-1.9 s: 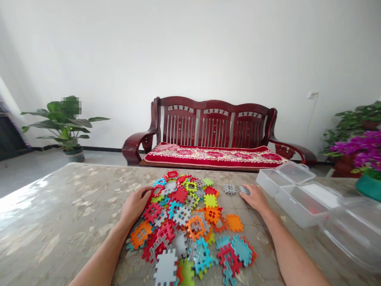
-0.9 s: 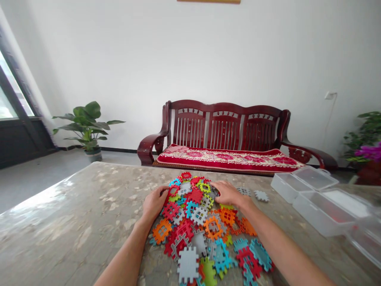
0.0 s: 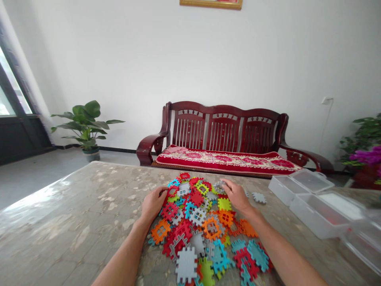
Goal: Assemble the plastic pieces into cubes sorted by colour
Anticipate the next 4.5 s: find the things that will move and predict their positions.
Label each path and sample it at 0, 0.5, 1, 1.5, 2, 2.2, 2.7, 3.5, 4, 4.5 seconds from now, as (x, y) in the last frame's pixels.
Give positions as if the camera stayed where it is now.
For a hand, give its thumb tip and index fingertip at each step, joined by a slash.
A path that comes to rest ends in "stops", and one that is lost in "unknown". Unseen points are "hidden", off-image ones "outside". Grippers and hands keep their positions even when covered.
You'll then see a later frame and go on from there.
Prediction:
grey window tile: (220, 188) (233, 198) (235, 194) (241, 193) stops
right hand: (223, 186)/(219, 181) (236, 196)/(234, 191) (233, 197)/(234, 188) (242, 188)/(246, 184) (246, 199)/(236, 182) (245, 198)/(236, 184) (243, 198)/(236, 182) (243, 197)/(237, 181) (256, 198)/(253, 191) (264, 195)/(268, 189)

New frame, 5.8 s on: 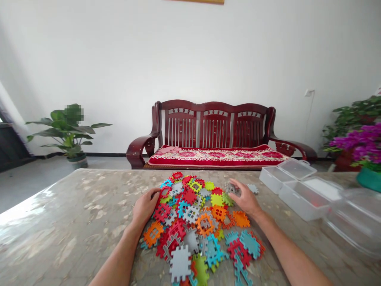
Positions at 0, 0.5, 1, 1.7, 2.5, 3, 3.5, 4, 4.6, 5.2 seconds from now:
solid grey tile: (205, 193) (205, 193) (205, 193) (205, 193) (205, 193) (205, 193) (204, 193) (206, 194) (225, 180) (250, 185)
right hand: (231, 193)/(230, 180) (238, 187)/(233, 174) (238, 190)/(235, 176) (248, 190)/(243, 175) (251, 189)/(250, 179) (215, 193)/(211, 187) (208, 198)/(200, 189) (208, 203)/(203, 193) (226, 181)/(220, 178) (259, 191)/(251, 184)

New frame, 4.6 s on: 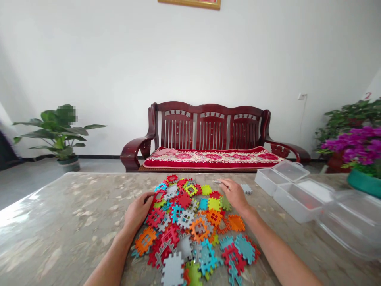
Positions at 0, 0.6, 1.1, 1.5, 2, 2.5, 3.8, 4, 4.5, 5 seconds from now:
solid grey tile: (221, 183) (246, 188) (246, 188) (246, 186) (245, 187) (245, 188) (245, 188) (245, 188) hidden hidden
grey window tile: (185, 219) (185, 219) (185, 219) (185, 219) (185, 219) (185, 219) (242, 200) (242, 201) (246, 186) (245, 187)
right hand: (221, 184)/(216, 181) (254, 194)/(247, 187) (246, 192)/(249, 186) (244, 189)/(250, 180) (245, 189)/(250, 182) (203, 205)/(200, 201) (240, 205)/(239, 195) (241, 206)/(239, 195) (246, 192)/(246, 181) (248, 184)/(247, 179)

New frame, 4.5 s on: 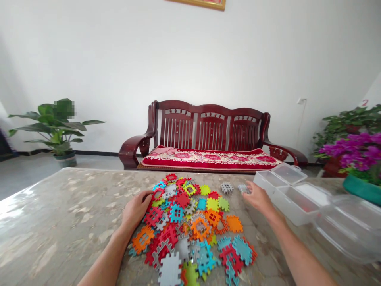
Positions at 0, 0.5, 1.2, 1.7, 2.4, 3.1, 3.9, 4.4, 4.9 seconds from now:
grey window tile: hidden (192, 206) (192, 206) (192, 206) (193, 205) (231, 198) (240, 203) (247, 203) (246, 189)
right hand: (244, 193)/(245, 182) (247, 185)/(246, 180) (234, 205)/(230, 202) (233, 209)/(230, 203) (209, 227)/(194, 212) (236, 199)/(234, 205) (239, 207)/(238, 199) (246, 207)/(247, 198) (249, 194)/(250, 185)

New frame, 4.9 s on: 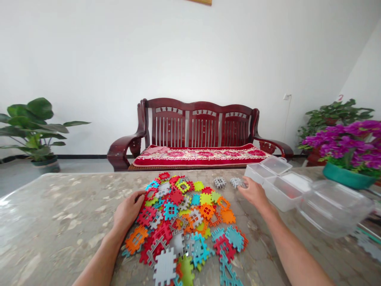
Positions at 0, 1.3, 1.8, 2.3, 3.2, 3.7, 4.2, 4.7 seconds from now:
solid grey tile: (165, 266) (165, 266) hidden hidden (178, 210) (178, 212) (183, 204) (222, 178)
bunch of colourful plastic tiles: (195, 246) (196, 252) (199, 240) (199, 207) (187, 208) stops
left hand: (143, 195)/(145, 193) outside/(179, 227) (182, 260)/(194, 234) (191, 211)/(194, 202) (141, 194)/(145, 191) stops
right hand: (240, 186)/(241, 178) outside/(215, 233) (216, 244)/(213, 239) (204, 204)/(205, 206) (213, 200)/(210, 194) (181, 224)/(173, 203) (186, 212)/(178, 194) (222, 181)/(219, 169)

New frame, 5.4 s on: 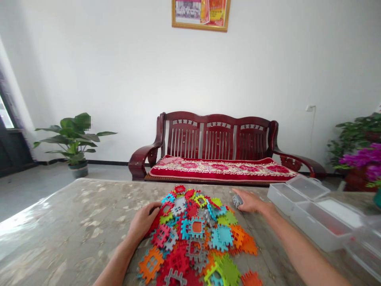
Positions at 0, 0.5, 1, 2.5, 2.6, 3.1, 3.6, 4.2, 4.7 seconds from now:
solid grey tile: (180, 204) (180, 204) (179, 207) (181, 201) (180, 200) (179, 201) (217, 197) (247, 218) (248, 219)
solid grey tile: hidden hidden hidden hidden hidden (156, 208) (162, 207) stops
right hand: (241, 206)/(231, 189) (216, 202)/(207, 192) (175, 219)/(176, 203) (198, 201)/(190, 195) (191, 204)/(182, 197) (185, 200)/(179, 202) (223, 192)/(214, 189) (249, 215)/(246, 211) (251, 225)/(244, 216)

